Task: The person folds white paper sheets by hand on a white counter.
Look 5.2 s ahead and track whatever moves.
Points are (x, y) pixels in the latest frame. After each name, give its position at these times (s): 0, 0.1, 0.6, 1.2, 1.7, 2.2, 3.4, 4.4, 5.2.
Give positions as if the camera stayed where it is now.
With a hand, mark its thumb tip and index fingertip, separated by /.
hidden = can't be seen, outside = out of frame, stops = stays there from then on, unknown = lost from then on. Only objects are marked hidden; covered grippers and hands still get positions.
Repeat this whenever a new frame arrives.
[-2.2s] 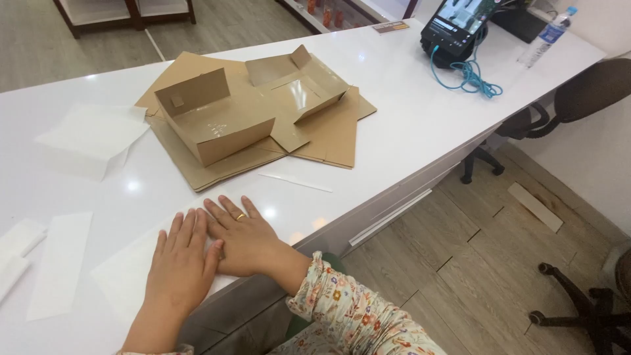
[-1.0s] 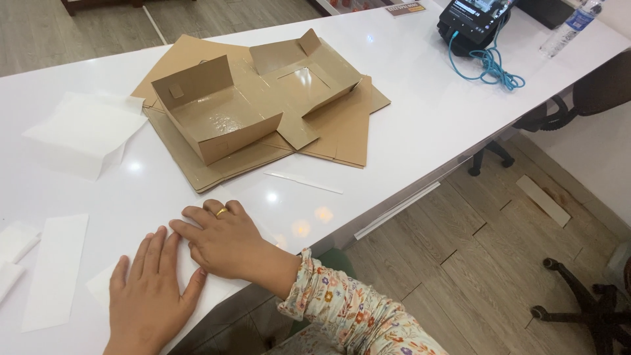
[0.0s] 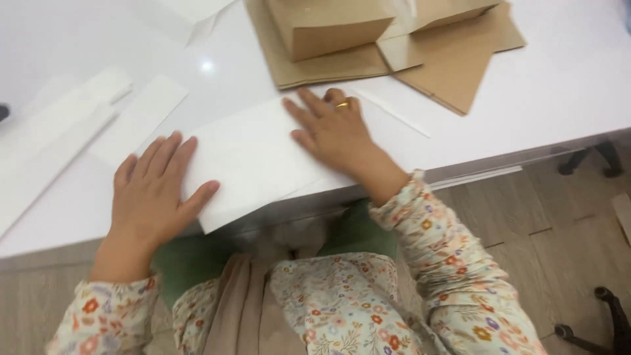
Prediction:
white paper sheet: (251, 163) (250, 158) (237, 149) (233, 145) (229, 143) (230, 142) (228, 143) (248, 125) (234, 152)
left hand: (211, 185)/(190, 141) (208, 188)/(187, 141) (200, 171)/(174, 126) (199, 175)/(188, 141) (193, 172)/(186, 142) (189, 172)/(183, 141) (186, 176)/(180, 146) (193, 177)/(169, 125) (189, 176)/(164, 127)
right hand: (291, 129)/(285, 99) (299, 131)/(289, 100) (291, 169)/(280, 163) (260, 180)/(247, 167) (261, 181)/(249, 170) (262, 179)/(246, 170) (264, 180)/(249, 169) (191, 162)/(181, 122) (270, 120)/(282, 89)

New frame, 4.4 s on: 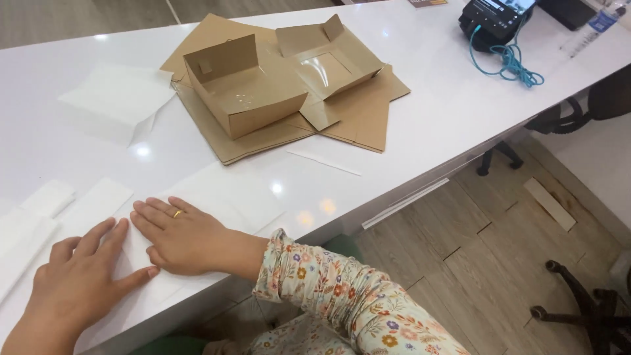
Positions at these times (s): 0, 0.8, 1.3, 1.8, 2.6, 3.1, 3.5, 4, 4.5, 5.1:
white paper sheet: (202, 202) (192, 231) (194, 226) (202, 221) (215, 240) (234, 222) (235, 239) (295, 266) (295, 246) (293, 279)
left hand: (154, 266)/(120, 221) (150, 266)/(115, 225) (227, 205)/(203, 183) (198, 239)/(150, 202) (205, 262)/(166, 222) (241, 236)/(217, 200) (261, 253)/(226, 209) (250, 245)/(230, 208) (243, 250)/(242, 247) (203, 254)/(225, 257)
right hand: (150, 251)/(134, 215) (222, 193)/(227, 163) (225, 196)/(229, 166) (236, 196)/(241, 160) (239, 215)/(242, 175) (252, 236)/(264, 170) (317, 245)/(325, 262) (330, 250)/(327, 244) (331, 218)/(332, 215) (340, 230)/(335, 239)

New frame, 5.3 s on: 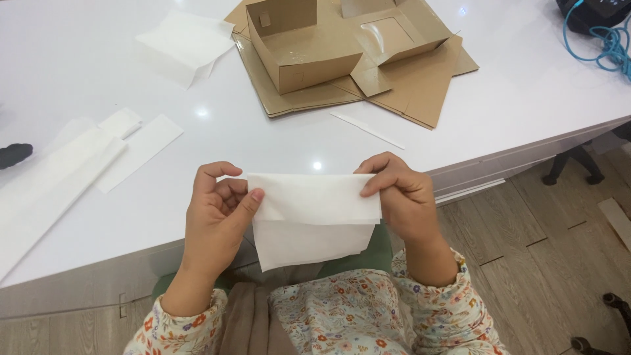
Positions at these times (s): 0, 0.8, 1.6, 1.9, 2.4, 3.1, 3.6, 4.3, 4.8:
white paper sheet: (314, 217) (287, 170) (241, 175) (241, 167) (247, 171) (271, 157) (271, 161) (273, 163) (267, 164)
left hand: (254, 193)/(236, 176) (267, 195)/(250, 171) (210, 179)/(201, 158) (232, 193)/(206, 158) (239, 200)/(207, 159) (272, 173)/(253, 141) (312, 178)/(274, 135) (317, 178)/(275, 131) (311, 178)/(269, 137)
right hand: (377, 185)/(364, 193) (324, 137)/(322, 123) (272, 190)/(275, 159) (278, 187)/(280, 156) (278, 191)/(290, 139) (306, 161)/(311, 152) (304, 164)/(310, 155) (308, 165)/(309, 152) (304, 172)/(299, 164)

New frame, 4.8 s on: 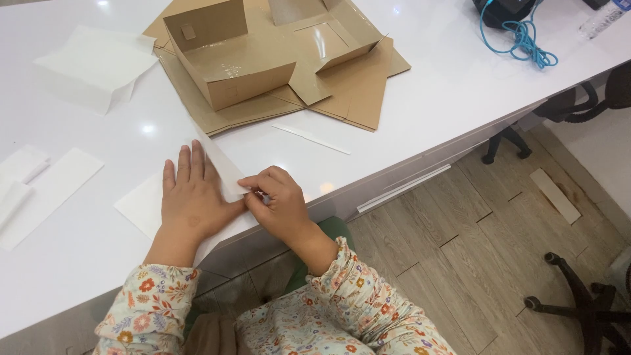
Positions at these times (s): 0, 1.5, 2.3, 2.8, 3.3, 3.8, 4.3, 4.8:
white paper sheet: (207, 187) (256, 248) (268, 264) (255, 238) (256, 233) (241, 236) (212, 228) (212, 211)
left hand: (257, 195)/(208, 156) (178, 235)/(190, 215) (122, 284)/(203, 212) (195, 227)/(202, 211) (199, 212)/(199, 205) (182, 217)/(189, 215) (152, 194)/(152, 201) (155, 184)/(155, 189)
right hand: (248, 190)/(242, 183) (310, 186)/(300, 178) (341, 203)/(336, 223) (308, 200)/(327, 138) (308, 188)/(321, 142) (284, 199)/(298, 144) (268, 184)/(272, 144) (252, 177)/(259, 140)

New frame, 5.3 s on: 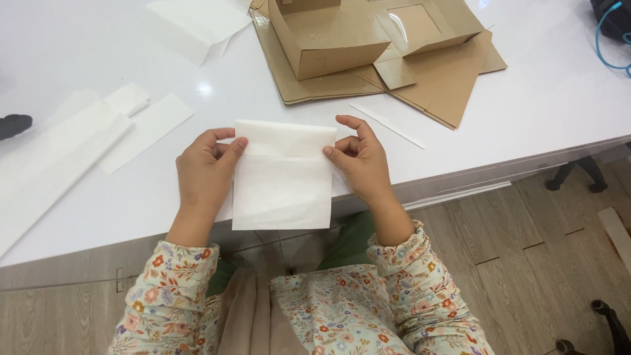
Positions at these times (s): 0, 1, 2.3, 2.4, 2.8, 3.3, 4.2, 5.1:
white paper sheet: (283, 176) (281, 175) (280, 173) (280, 174) (282, 173) (282, 174) (279, 192) (276, 192)
left hand: (241, 138)/(233, 137) (240, 143)/(231, 138) (218, 162)/(229, 148) (218, 162)/(228, 147) (232, 163)/(232, 148) (235, 164)/(235, 153) (246, 166)/(251, 156) (247, 165)/(250, 146)
right hand: (326, 152)/(338, 121) (319, 162)/(307, 153) (319, 162)/(308, 152) (319, 162)/(308, 151) (320, 162)/(309, 151) (321, 161)/(311, 150) (264, 150)/(254, 147) (256, 150)/(241, 129)

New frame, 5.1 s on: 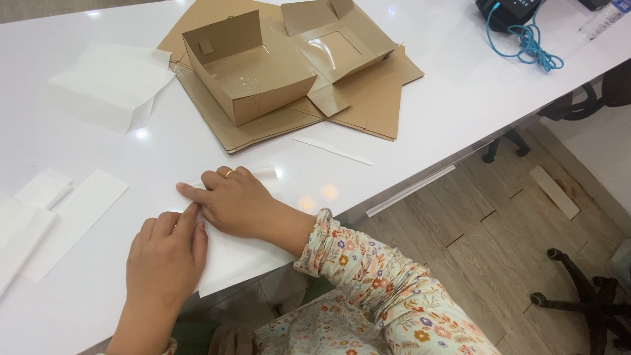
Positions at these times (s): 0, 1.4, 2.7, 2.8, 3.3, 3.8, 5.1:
white paper sheet: (235, 242) (240, 222) (255, 220) (253, 226) (199, 266) (177, 252) (174, 251)
thin white plastic knife: (332, 150) (332, 150) (332, 150) (332, 150) (327, 149) (331, 177) (323, 193)
left hand: (196, 224)/(195, 203) (195, 215)/(191, 199) (208, 230)/(211, 232) (215, 228)/(220, 230) (173, 233)/(171, 229) (77, 276)/(62, 250) (178, 302)/(153, 279)
right hand: (203, 204)/(182, 186) (280, 189)/(262, 164) (294, 183)/(290, 158) (298, 182)/(293, 153) (342, 171)/(346, 150) (355, 184)/(352, 176) (262, 259)/(252, 238)

